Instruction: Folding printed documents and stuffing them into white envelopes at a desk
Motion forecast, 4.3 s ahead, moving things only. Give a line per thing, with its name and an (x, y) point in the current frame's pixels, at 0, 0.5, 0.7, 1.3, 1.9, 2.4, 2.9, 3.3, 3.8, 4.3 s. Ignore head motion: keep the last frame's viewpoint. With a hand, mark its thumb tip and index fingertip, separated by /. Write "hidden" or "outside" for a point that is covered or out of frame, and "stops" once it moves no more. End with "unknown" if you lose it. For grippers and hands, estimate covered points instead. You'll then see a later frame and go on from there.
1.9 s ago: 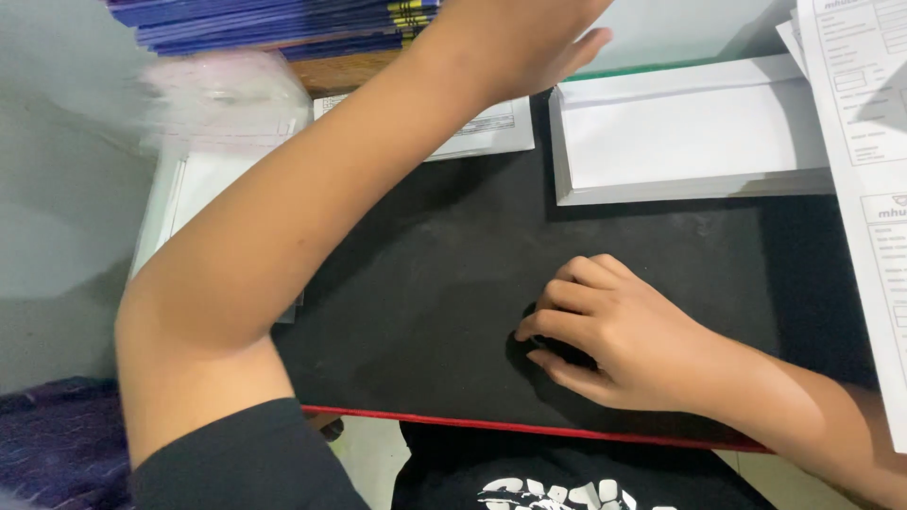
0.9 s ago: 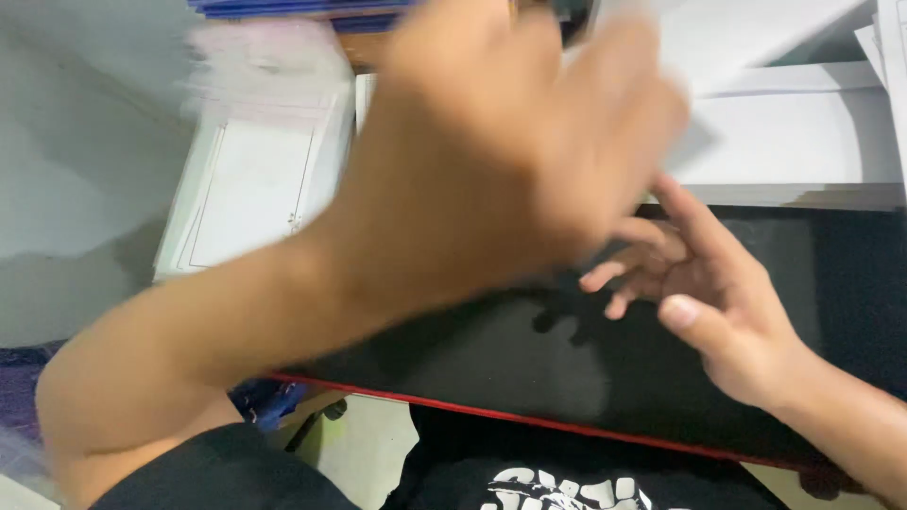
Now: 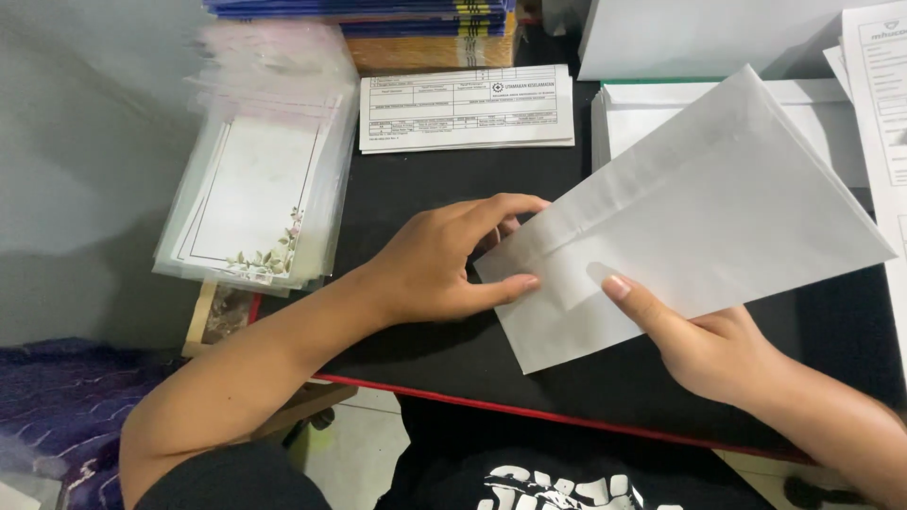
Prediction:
white envelope: (680, 227) (587, 276) (537, 290) (557, 310) stops
left hand: (532, 287)/(544, 215) (490, 252)/(523, 208) (487, 255)/(516, 217) (496, 242)/(531, 229) (499, 246)/(529, 237) (500, 252)/(535, 250) (500, 247)/(534, 247) (493, 252)/(532, 241) (510, 249)/(527, 239) (517, 265)/(520, 260)
right hand: (610, 282)/(638, 328) (745, 315)/(767, 197) (699, 341)/(673, 307) (565, 336)/(563, 305) (568, 327)/(575, 275) (573, 323)/(580, 270) (572, 325)/(588, 278) (572, 329)/(572, 270) (572, 328)/(574, 270) (570, 329)/(566, 272)

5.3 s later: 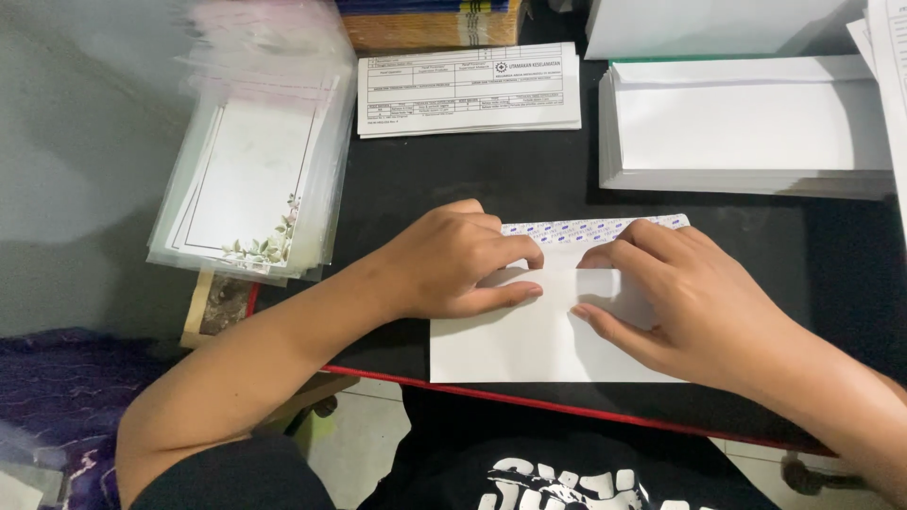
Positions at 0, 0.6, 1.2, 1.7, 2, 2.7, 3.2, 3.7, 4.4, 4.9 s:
folded printed form: (468, 89) (468, 89) (468, 89) (468, 89) (468, 89) (468, 89) (468, 89) (468, 89) (468, 89) (462, 120)
left hand: (536, 293)/(530, 266) (535, 283)/(527, 265) (533, 283)/(528, 268) (531, 283)/(523, 267) (531, 286)/(515, 270) (531, 286)/(515, 271) (530, 288)/(502, 275) (529, 287)/(500, 277) (490, 175)/(468, 170) (462, 125)/(466, 134)

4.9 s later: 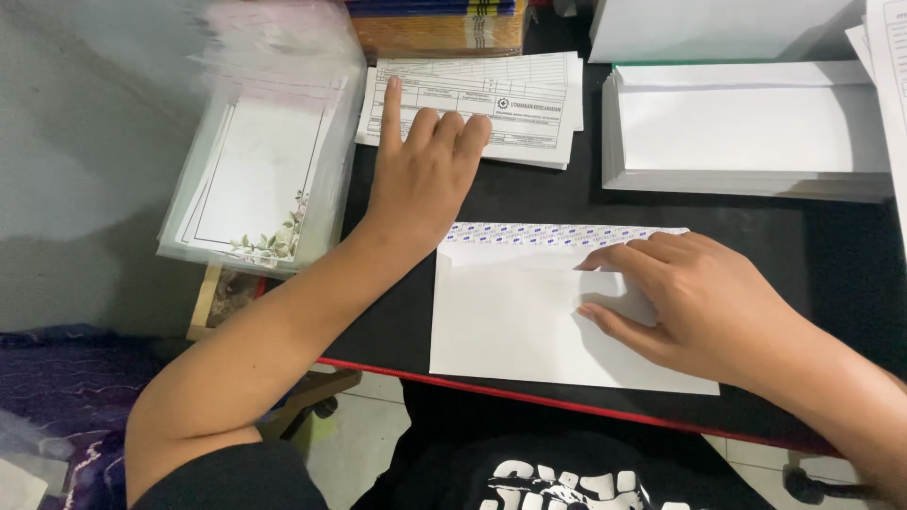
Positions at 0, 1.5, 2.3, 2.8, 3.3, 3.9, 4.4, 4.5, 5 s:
folded printed form: (465, 120) (562, 270) (577, 210) (614, 191) (605, 211) (601, 215) stops
left hand: (465, 126)/(468, 134) (525, 259)/(492, 264) (459, 151)/(475, 247) (527, 377)/(555, 261) (523, 395)/(567, 291) (522, 390)/(539, 272) (548, 337)/(519, 275) (547, 333)/(517, 270) (546, 331)/(512, 278)
right hand: (586, 314)/(589, 267) (600, 287)/(604, 223) (638, 282)/(673, 153) (625, 267)/(682, 129) (615, 281)/(658, 185) (614, 283)/(644, 183) (611, 285)/(640, 178) stops

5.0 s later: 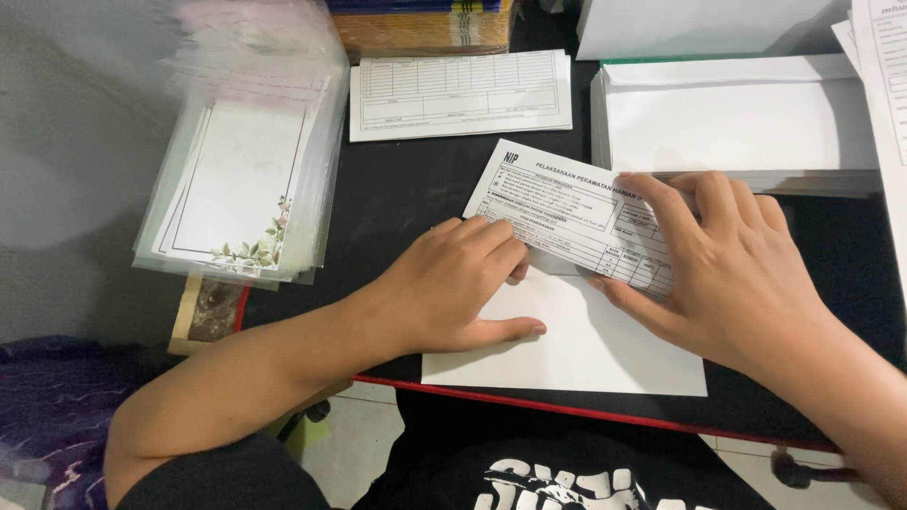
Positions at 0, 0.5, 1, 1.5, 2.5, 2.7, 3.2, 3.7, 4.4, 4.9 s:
white envelope: (563, 312) (559, 317) (554, 321) (524, 310) (517, 318) (520, 315) (530, 307) (539, 320) (538, 328) (535, 339)
folded printed form: (595, 220) (595, 222) (592, 223) (579, 152) (562, 227) (564, 233) (577, 204) (587, 233) (577, 254) (573, 269)
left hand: (542, 333)/(506, 280) (533, 295)/(510, 281) (536, 298)/(526, 293) (501, 289)/(504, 275) (519, 285)/(529, 278) (517, 289)/(527, 274) (514, 283)/(526, 268) (527, 276)/(521, 262) (508, 278)/(481, 263) (452, 249)/(443, 240)
right hand: (607, 288)/(632, 177) (605, 288)/(632, 180) (619, 264)/(621, 182) (684, 222)/(706, 189) (622, 267)/(596, 185) (627, 268)/(599, 188) (654, 241)/(630, 165) (653, 257)/(619, 191) (619, 265)/(607, 204) (615, 284)/(593, 211)

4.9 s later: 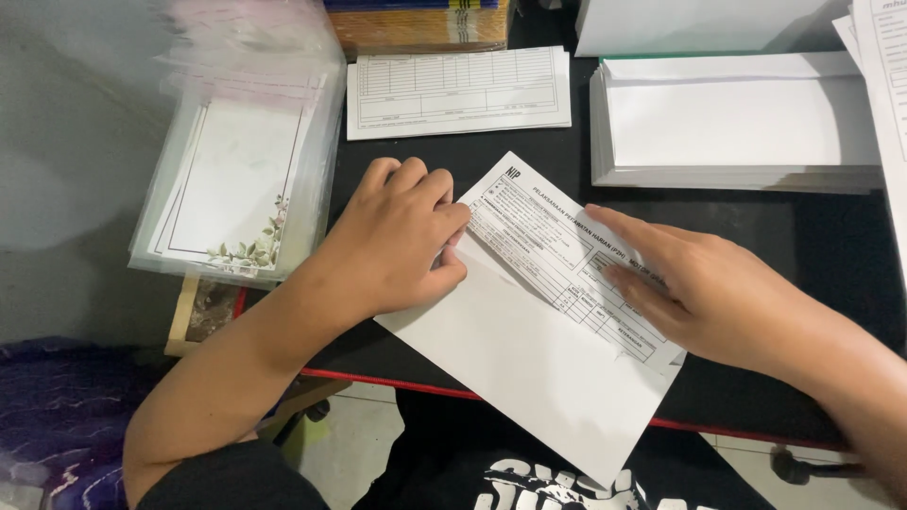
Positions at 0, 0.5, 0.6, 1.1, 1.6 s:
left hand: (448, 247)/(439, 238) (452, 251)/(444, 241) (452, 250)/(443, 243) (448, 233)/(447, 227) (450, 221)/(450, 217)
right hand: (612, 281)/(590, 208) (608, 302)/(581, 215) (603, 302)/(576, 217) (611, 285)/(591, 190) (617, 287)/(595, 181)

